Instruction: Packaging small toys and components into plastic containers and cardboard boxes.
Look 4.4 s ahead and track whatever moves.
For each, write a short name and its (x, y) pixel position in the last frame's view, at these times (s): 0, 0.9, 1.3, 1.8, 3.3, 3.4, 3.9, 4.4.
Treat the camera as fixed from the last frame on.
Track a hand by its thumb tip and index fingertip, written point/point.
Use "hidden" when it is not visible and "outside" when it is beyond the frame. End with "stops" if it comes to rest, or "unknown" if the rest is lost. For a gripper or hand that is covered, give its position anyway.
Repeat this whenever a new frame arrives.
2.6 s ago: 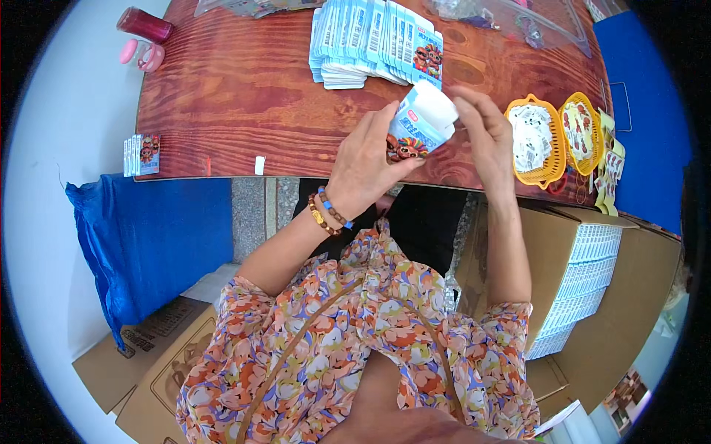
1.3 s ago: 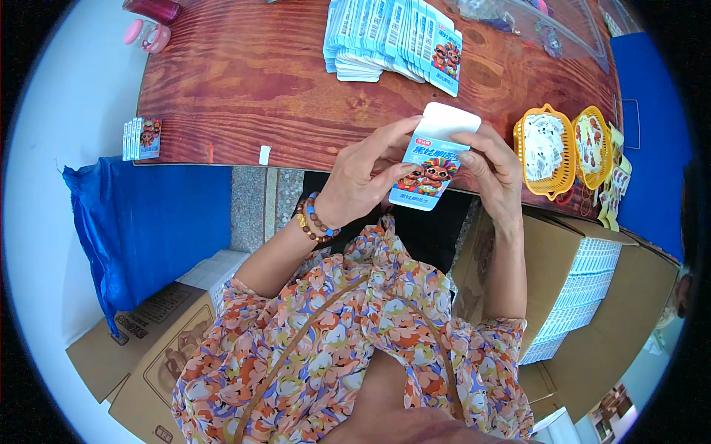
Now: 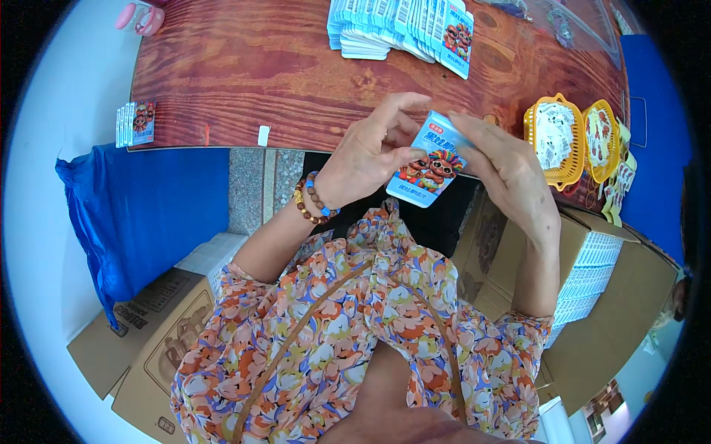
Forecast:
blue cartoon carton: (429, 161) (438, 140) (376, 85) (316, 66) (395, 59) (405, 68) (442, 56) (486, 133)
purple cartoon card packet: hidden hidden hidden hidden (453, 52) (457, 61) (440, 52) (489, 133)
left hand: (423, 155)/(424, 103) (414, 147)/(418, 90) (401, 116)/(331, 42) (348, 93)/(305, 47) (398, 91)/(373, 16) (404, 95)/(383, 20) (433, 93)/(414, 18) (467, 159)/(485, 89)
right hand: (465, 150)/(452, 121) (460, 124)/(447, 109) (395, 81)/(387, 86) outside (478, 37)/(468, 31) (477, 39)/(466, 32) (537, 6)/outside outside

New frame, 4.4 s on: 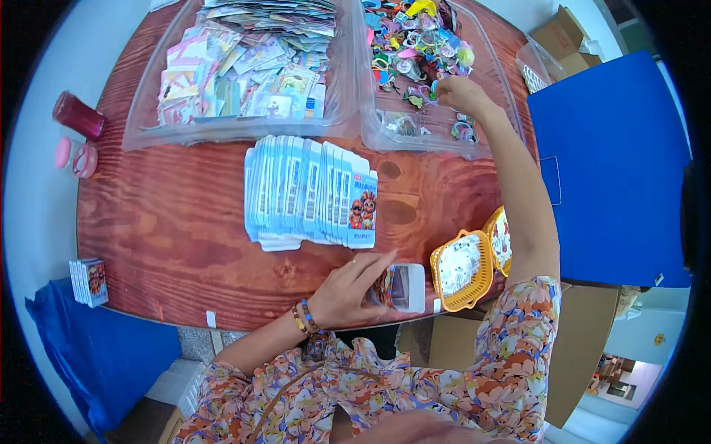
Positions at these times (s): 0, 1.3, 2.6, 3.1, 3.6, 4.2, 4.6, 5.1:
blue cartoon carton: (397, 287) (380, 257) (360, 270) (322, 274) (341, 283) (387, 297) (394, 295) (400, 296)
purple cartoon card packet: (399, 286) (380, 255) hidden hidden hidden hidden hidden hidden
small white sachet: hidden hidden hidden hidden hidden hidden (459, 235) (467, 248)
left hand: (384, 308)/(392, 251) (383, 284)/(366, 232) (363, 296)/(338, 253) (339, 295)/(299, 260) (352, 307)/(321, 266) (381, 318)/(375, 275) (387, 318)/(382, 274) (389, 317)/(389, 273)
right hand: (441, 99)/(439, 93) (442, 243)/(427, 218) (382, 298)/(370, 284) (389, 230)/(387, 218) (456, 253)/(464, 248) (461, 242)/(463, 234) (466, 245)/(464, 236) (469, 251)/(468, 247)

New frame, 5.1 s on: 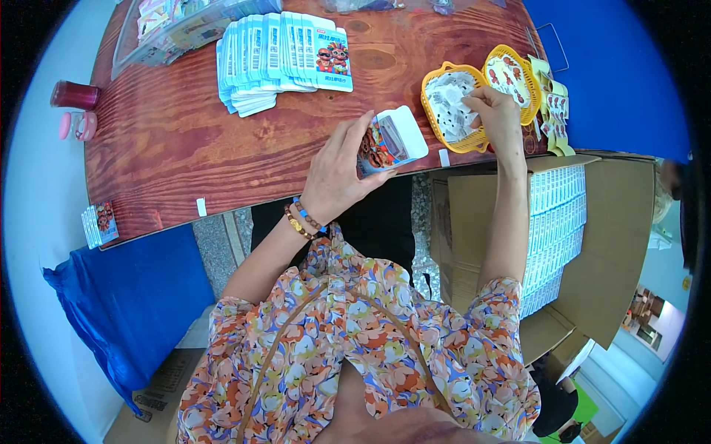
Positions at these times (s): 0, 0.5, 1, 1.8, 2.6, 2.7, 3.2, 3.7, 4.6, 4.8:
blue cartoon carton: (391, 141) (402, 132) (409, 128) (388, 128) (379, 116) (370, 116) (353, 98) (358, 125) (350, 171) (349, 176)
small white sachet: (468, 101) (466, 98) (421, 110) hidden hidden hidden hidden hidden hidden hidden
red and white sticker: hidden hidden hidden (513, 81) (389, 103) hidden hidden hidden hidden hidden
left hand: (387, 173)/(370, 112) (393, 162)/(380, 103) (404, 156)/(393, 99) (386, 157)/(363, 102) (378, 145)/(353, 91) (377, 146)/(347, 91) (370, 131)/(314, 86) (341, 144)/(324, 101) (339, 179)/(328, 150) (338, 180)/(318, 143)
right hand: (470, 102)/(469, 101) (472, 101)/(468, 87) (429, 124)/(425, 107) (505, 74)/(511, 79) (402, 100)/(403, 96) (384, 111)/(376, 100) (370, 133)/(390, 99) (374, 132)/(372, 103) (367, 134)/(358, 129) (367, 150)/(351, 140)

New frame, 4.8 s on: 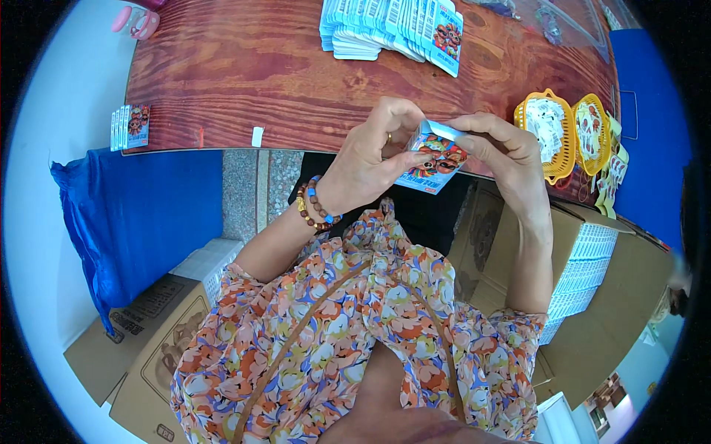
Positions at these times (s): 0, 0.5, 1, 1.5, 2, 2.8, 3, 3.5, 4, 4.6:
blue cartoon carton: (433, 158) (427, 158) (425, 157) (261, 108) (150, 109) (142, 125) stops
blue cartoon carton: (447, 41) (447, 41) (447, 41) (447, 41) (447, 41) (447, 41) (447, 41) (447, 41) (453, 44) (375, 81)
left hand: (426, 158)/(419, 114) (425, 160)/(418, 111) (420, 150)/(428, 123) (269, 114)/(255, 91) (147, 113)/(140, 92) (106, 143)/(105, 146) (112, 138)/(113, 142) (119, 130)/(111, 128) (111, 138)/(114, 133) (361, 86)/(367, 60)
right hand: (464, 140)/(452, 125) (461, 151)/(449, 129) (456, 159)/(451, 130) (393, 117)/(378, 96) (409, 137)/(400, 124) (463, 73)/(460, 49) (461, 70)/(457, 47) (465, 71)/(464, 48) (467, 73)/(461, 47) (436, 124)/(416, 98)

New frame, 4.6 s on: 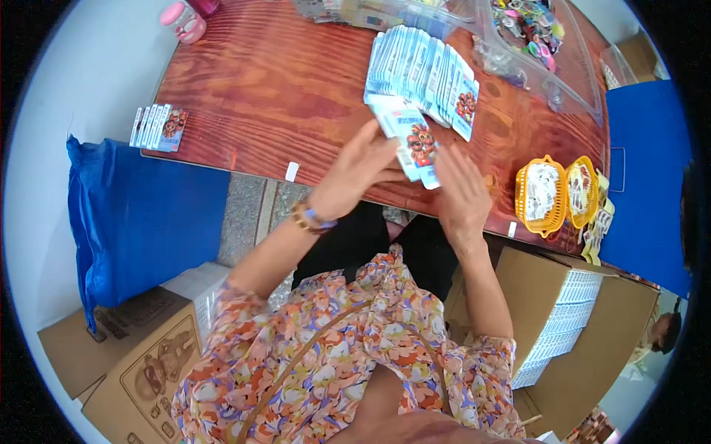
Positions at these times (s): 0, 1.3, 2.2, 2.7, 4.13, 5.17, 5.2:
blue cartoon carton: (410, 141) (433, 157) (426, 177) (420, 189) (435, 144) (343, 89) (345, 89)
left hand: (395, 143)/(399, 119) (430, 176)/(417, 133) (411, 192)/(418, 149) (412, 195)/(413, 150) (405, 155)/(395, 103) (375, 130)/(338, 80) (377, 131)/(341, 80)
right hand: (450, 181)/(437, 158) (446, 165)/(457, 143) (445, 174)/(443, 155) (450, 165)/(441, 153) (460, 131)/(454, 113) outside outside

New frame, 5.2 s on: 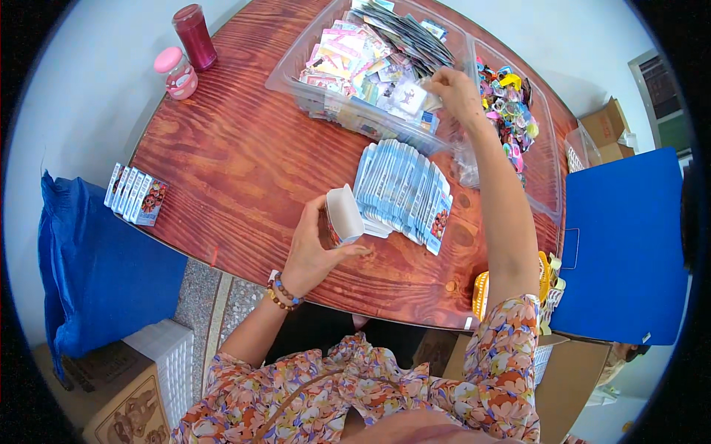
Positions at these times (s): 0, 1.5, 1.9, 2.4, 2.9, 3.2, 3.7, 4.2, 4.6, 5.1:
blue cartoon carton: (343, 215) (429, 236) (454, 300) (446, 295) (444, 294) (450, 280) (450, 278) (443, 301) (449, 307) (471, 303)
pale cartoon card packet: (410, 98) (429, 235) (456, 300) (447, 295) (446, 294) (450, 280) (447, 289) (444, 297) (450, 305) hidden
green keychain toy: hidden hidden (486, 158) (499, 153) (498, 160) (515, 166) (468, 280) hidden hidden hidden
small white sachet: hidden hidden hidden hidden hidden hidden hidden hidden (496, 287) (490, 302)
left hand: (364, 253)/(335, 194) (424, 262)/(415, 208) (437, 317)/(460, 266) (429, 317)/(449, 262) (427, 317)/(448, 261) (444, 309)/(447, 255) (443, 299)/(448, 250) (434, 325)/(439, 281) (438, 331)/(448, 287) (450, 317)/(472, 283)
right hand: (425, 88)/(432, 88) (473, 250)/(473, 233) (496, 156)/(497, 150) (503, 158)/(499, 151) (495, 152)/(496, 152) (513, 157)/(512, 157) (478, 269)/(478, 263) (494, 290)/(496, 288) (495, 291)/(495, 293) (494, 306)/(499, 302)

